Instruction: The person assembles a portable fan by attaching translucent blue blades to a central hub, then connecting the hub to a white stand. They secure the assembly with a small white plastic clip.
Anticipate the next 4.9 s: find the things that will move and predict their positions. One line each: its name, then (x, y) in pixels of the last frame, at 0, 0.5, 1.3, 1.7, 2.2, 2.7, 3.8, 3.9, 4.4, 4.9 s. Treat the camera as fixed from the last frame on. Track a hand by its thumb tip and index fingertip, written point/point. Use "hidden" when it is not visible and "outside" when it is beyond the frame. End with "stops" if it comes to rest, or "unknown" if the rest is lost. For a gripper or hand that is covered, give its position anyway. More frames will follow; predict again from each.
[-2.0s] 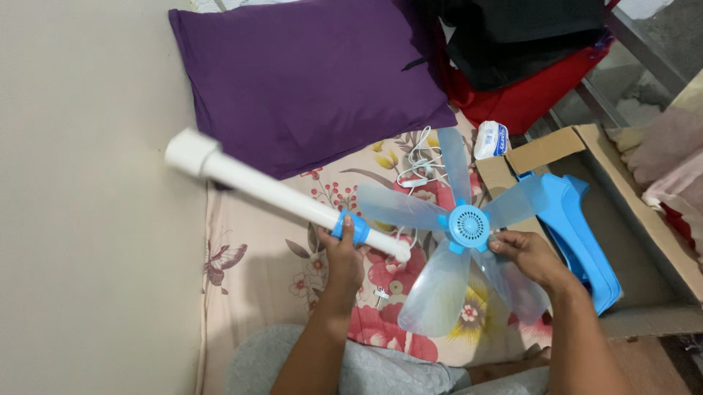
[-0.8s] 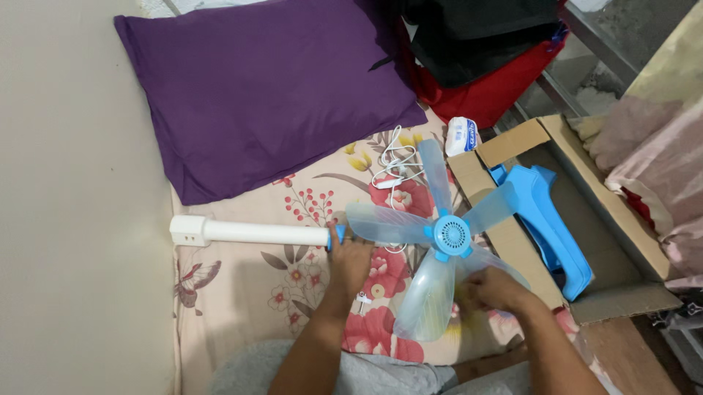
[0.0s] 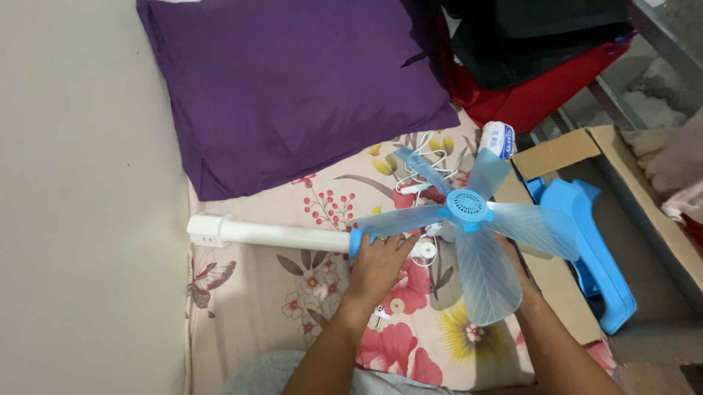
white fan stand pole with blue collar: (308, 239) (309, 243) (327, 251) (338, 262) (337, 254) (335, 252) (335, 255) (336, 252) (339, 267) (334, 264)
fan head with translucent blue blades: (467, 208) (443, 202) (505, 205) (512, 224) (477, 215) (473, 219) (519, 240) (531, 240) (515, 263) (510, 263)
left hand: (401, 252)/(415, 231) (401, 260)/(420, 245) (432, 271)/(447, 244) (445, 289)/(461, 258) (442, 278)/(454, 246) (441, 273)/(451, 242) (449, 278)/(453, 248) (449, 277)/(451, 241) (455, 294)/(459, 260) (454, 290)/(457, 248)
right hand: (465, 244)/(469, 227) (442, 232)/(446, 218) (497, 222)/(491, 219) (507, 245)/(493, 240) (537, 226)/(540, 211) (459, 229)/(479, 198) (514, 264)/(520, 224) (525, 266)/(533, 220) (509, 287)/(521, 243) (501, 287)/(514, 245)

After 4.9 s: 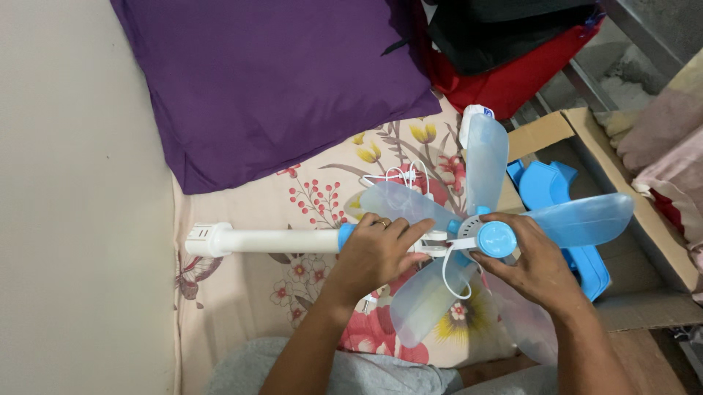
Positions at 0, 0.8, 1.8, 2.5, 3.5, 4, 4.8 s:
white fan stand pole with blue collar: (314, 241) (319, 239) (324, 238) (329, 249) (330, 253) (325, 253) (320, 256)
fan head with translucent blue blades: (483, 236) (472, 232) (463, 248) (481, 245) (464, 249) (459, 247) (499, 234)
left hand: (429, 261)/(430, 221) (429, 257)/(435, 221) (433, 239)/(437, 223) (456, 246)/(443, 226) (451, 256)/(449, 227) (441, 247)/(437, 232) (442, 283)/(448, 239)
right hand: (475, 259)/(487, 219) (463, 258)/(476, 216) (457, 250)/(468, 224) (471, 252)/(480, 218) (444, 301)/(434, 299) (477, 289)/(451, 290) (560, 248)/(559, 244)

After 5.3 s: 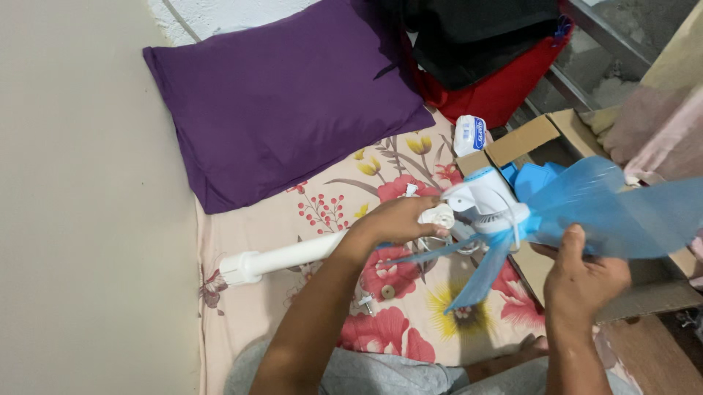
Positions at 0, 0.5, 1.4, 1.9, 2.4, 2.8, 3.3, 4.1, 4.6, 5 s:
white fan stand pole with blue collar: (327, 247) (342, 254) (348, 271) (362, 262) (362, 262) (359, 263) (345, 245) (349, 252) (351, 256) (362, 270)
fan head with translucent blue blades: (507, 222) (533, 222) (542, 214) (521, 211) (516, 218) (514, 216) (493, 171) (496, 189) (506, 198) (527, 224)
white power cord with plug and switch: (439, 239) (439, 239) (439, 239) (439, 239) (439, 239) (469, 259) (544, 274) (479, 307) (544, 310) (645, 180)
left hand: (439, 236)/(442, 208) (466, 228)/(471, 201) (488, 223)/(485, 202) (495, 198)/(484, 190) (492, 201)/(484, 201) (492, 199)/(482, 199) (460, 161)/(455, 161) (468, 177)/(461, 173) (478, 190)/(471, 183) (501, 214)/(489, 214)
right hand: (574, 225)/(569, 219) (612, 242)/(598, 239) (579, 235)/(579, 235) (595, 229)/(587, 224) (661, 251)/(691, 242) (538, 239)/(536, 233) (561, 259)/(545, 254) (486, 318)/(486, 297) (534, 308)/(513, 286) (686, 206)/(665, 197)

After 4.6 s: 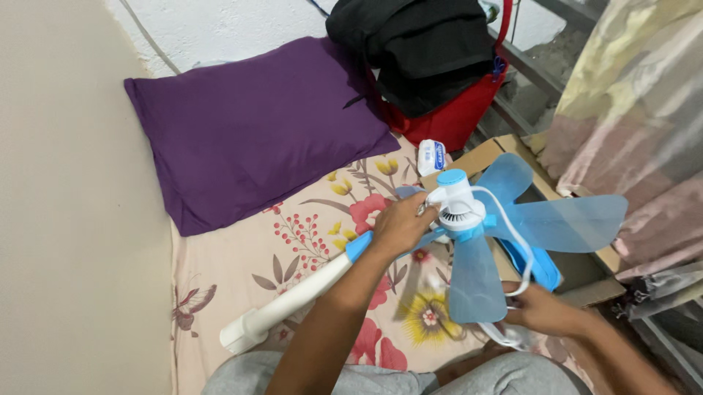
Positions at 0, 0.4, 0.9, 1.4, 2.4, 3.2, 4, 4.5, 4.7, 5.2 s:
white fan stand pole with blue collar: (328, 273) (338, 286) (341, 295) (326, 282) (324, 293) (355, 280) (363, 324) (365, 360) (360, 369) (358, 355)
fan head with translucent blue blades: (462, 215) (482, 237) (491, 254) (468, 233) (484, 244) (475, 243) (470, 249) (458, 259) (453, 266) (461, 275)
white power cord with plug and switch: (507, 318) (569, 195) (465, 68) (392, 204) stops
left hand: (438, 208)/(433, 203) (458, 229)/(451, 230) (467, 242)/(458, 236) (442, 217)/(427, 226) (450, 259)/(453, 222) (430, 245)/(438, 226) (435, 239)/(443, 237) (407, 249)/(429, 268) (399, 255)/(426, 284) (395, 257)/(416, 295)
right hand: (497, 316)/(479, 297) (601, 215)/(588, 209) (502, 62)/(495, 31) (452, 185)/(449, 159) (509, 250)/(512, 234) (502, 237)/(518, 214) (492, 243)/(501, 220) (489, 247)/(494, 227) (489, 251)/(491, 234) (480, 255)/(479, 241)

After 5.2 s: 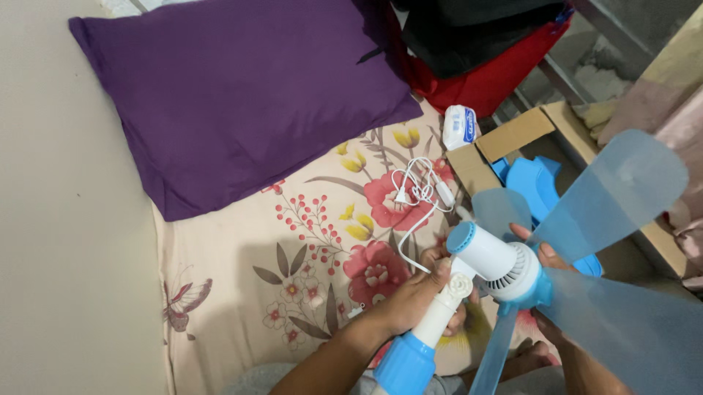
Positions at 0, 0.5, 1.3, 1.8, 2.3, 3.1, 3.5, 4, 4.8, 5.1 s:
white fan stand pole with blue collar: (398, 379) (364, 365) (353, 362) (367, 362) (375, 360) (379, 368) stops
fan head with translucent blue blades: (513, 273) (467, 246) (432, 224) (452, 230) (457, 231) stops
small white plastic knob screw: (356, 313) hidden hidden (457, 298) (463, 282) (434, 260) (432, 259) (426, 259) (421, 261) (420, 258)
left hand: (443, 259)/(467, 305) (407, 229)/(428, 259) (371, 224)/(399, 247) (391, 230)/(417, 249) (401, 231)/(421, 246) (406, 241)/(413, 247) (409, 244)/(419, 249) (407, 242)/(414, 252) (405, 241)/(413, 248) (404, 242)/(413, 246)
right hand: (541, 253)/(536, 233) (529, 255)/(517, 237) (357, 323)/(351, 311) (457, 308)/(451, 298) (480, 284)/(456, 279) (444, 267)/(438, 250) (444, 264)/(438, 253) (436, 264)/(437, 252) (436, 268)/(429, 253) (433, 270)/(432, 258)

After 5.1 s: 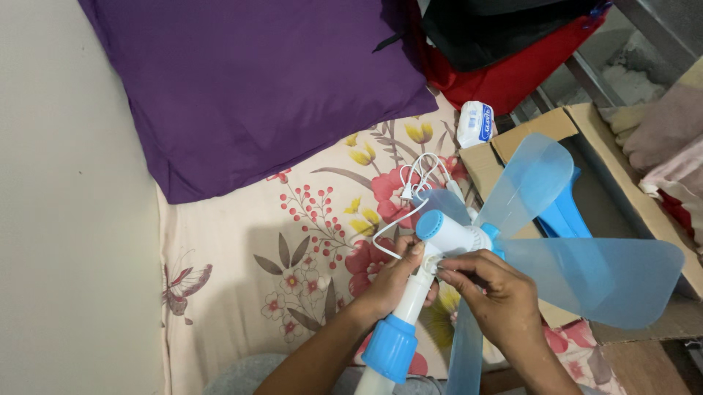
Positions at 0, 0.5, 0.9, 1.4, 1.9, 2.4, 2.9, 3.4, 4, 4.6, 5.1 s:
white fan stand pole with blue collar: (380, 373) (382, 373) (381, 374) (381, 378) (383, 382) (379, 369) (382, 368) (382, 372) (379, 368) (379, 353) (410, 378)
fan head with translucent blue blades: (475, 241) (471, 239) (453, 243) (455, 248) (463, 253) (455, 239) (457, 234) (453, 241) (438, 248) (429, 235) (442, 239)
small white plastic knob screw: (434, 264) (437, 266) (436, 269) (438, 276) (440, 281) (444, 265) (441, 270) (439, 271) (454, 273) (444, 301) hidden
left hand: (416, 245)/(425, 249) (418, 246)/(425, 244) (420, 249)/(433, 240) (419, 253)/(432, 246) (423, 259)/(431, 243) (416, 244)/(426, 226) (418, 245)/(423, 225) (419, 249)/(423, 231) (421, 257)/(415, 231) (425, 245)/(416, 211) (467, 272)/(448, 226)
right hand: (447, 277)/(445, 264) (451, 275)/(448, 264) (452, 275)/(450, 267) (453, 284)/(454, 282) (451, 290)/(452, 288) (485, 255)/(482, 242) (454, 283)/(454, 267) (447, 281)/(446, 258) (461, 280)/(452, 260) (465, 295)/(463, 280) (484, 234)/(469, 234)

